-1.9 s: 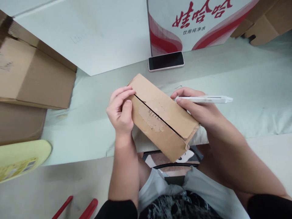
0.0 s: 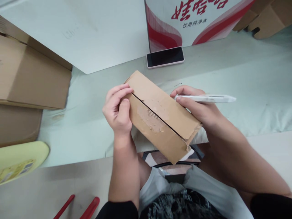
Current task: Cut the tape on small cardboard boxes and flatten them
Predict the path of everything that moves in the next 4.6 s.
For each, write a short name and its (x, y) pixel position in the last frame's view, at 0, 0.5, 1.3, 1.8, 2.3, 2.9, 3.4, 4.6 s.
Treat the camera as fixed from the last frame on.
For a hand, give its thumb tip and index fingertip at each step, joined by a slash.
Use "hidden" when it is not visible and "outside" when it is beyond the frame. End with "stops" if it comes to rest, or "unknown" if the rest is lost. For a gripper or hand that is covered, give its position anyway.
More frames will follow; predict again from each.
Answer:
narrow brown cardboard box: (162, 117) (162, 117) (162, 116) (163, 117) (186, 130) (165, 136) (175, 142) (167, 144)
white utility knife: (205, 99) (205, 99) (204, 99) (205, 99) (254, 108) (209, 126) (198, 121) (189, 118)
left hand: (126, 98)/(134, 92) (126, 97)/(135, 92) (126, 97)/(134, 92) (126, 98)/(134, 92) (144, 103)/(152, 91) (130, 97)/(134, 95) (142, 99)/(151, 97) (135, 99)/(143, 99)
right hand: (174, 99)/(173, 101) (174, 99)/(172, 101) (174, 101)/(171, 102) (174, 100)/(173, 100) (202, 95)/(201, 93) (175, 127)/(176, 118) (170, 123)/(168, 112) (164, 116)/(165, 113)

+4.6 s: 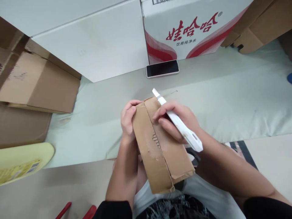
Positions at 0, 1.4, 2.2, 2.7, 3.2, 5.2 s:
narrow brown cardboard box: (161, 145) (150, 140) (81, 119) (76, 114) stops
white utility knife: (178, 121) (169, 118) (156, 120) (153, 109) (35, 95) hidden
right hand: (158, 119)/(158, 117) (148, 123)/(155, 107) (140, 123)/(144, 113) (139, 108)/(143, 102) (35, 103)/(22, 98) unknown

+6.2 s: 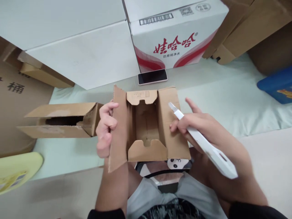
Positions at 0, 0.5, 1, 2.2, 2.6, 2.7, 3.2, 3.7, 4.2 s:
white utility knife: (202, 140) (166, 160) (178, 172) (166, 169) (168, 168) (169, 168) (166, 166) (168, 170) (170, 167)
brown cardboard box with notched flaps: (147, 126) (149, 129) (150, 129) (150, 132) (150, 133) (150, 133) (150, 133) (148, 131) (148, 131)
left hand: (114, 134)/(112, 135) (115, 134)/(119, 138) (113, 132)/(117, 136) (115, 131)/(116, 135) (115, 131)/(116, 135) (115, 131)/(118, 134) (112, 130)/(119, 133) (108, 129)/(113, 132) (110, 127)/(113, 132)
right hand: (182, 132)/(182, 137) (167, 153)/(166, 156) (171, 151)/(165, 156) (154, 159)/(162, 159) (154, 158)/(162, 159) (154, 158)/(161, 158) (152, 155)/(159, 156) (153, 162)/(162, 161) (153, 160)/(162, 161)

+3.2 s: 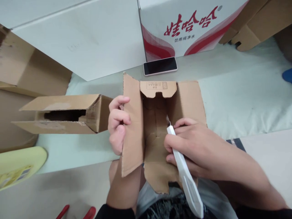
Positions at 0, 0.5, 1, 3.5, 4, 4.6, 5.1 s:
white utility knife: (184, 167) (189, 173) (191, 170) hidden (203, 98) (202, 97) (204, 96)
brown cardboard box with notched flaps: (160, 129) (158, 127) (158, 127) (151, 108) (157, 100) (161, 102) (161, 103)
left hand: (121, 126)/(130, 129) (116, 125)/(122, 128) (119, 123)/(121, 127) (98, 125)/(101, 128) (140, 113)/(141, 108) (160, 153)/(158, 125) (161, 157)/(166, 129)
right hand: (167, 154)/(174, 155) (169, 162)/(179, 161) (170, 161)/(180, 161) (185, 102)/(182, 106) (189, 98)/(194, 97) (188, 95)/(196, 96) (190, 93)/(198, 95)

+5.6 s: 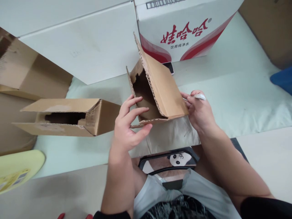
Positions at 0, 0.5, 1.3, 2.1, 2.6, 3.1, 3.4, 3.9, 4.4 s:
white utility knife: (198, 97) (195, 98) (191, 100) (190, 100) (186, 101) (180, 103) (213, 107) (232, 104) (206, 117)
brown cardboard box with notched flaps: (156, 92) (154, 94) (153, 98) (153, 99) (153, 99) (149, 99) (147, 99) (151, 103) (158, 107)
left hand: (151, 125)/(149, 111) (146, 130)/(147, 128) (145, 138)/(143, 136) (143, 136)/(141, 134) (142, 136)/(140, 131) unknown
right hand: (184, 94)/(193, 97) (182, 96)/(190, 98) (179, 99)/(187, 99) (178, 100)/(186, 99) (175, 103)/(182, 101) (171, 103)/(177, 103) (192, 96)/(199, 103) (240, 86)/(218, 94) (189, 108)/(188, 101)

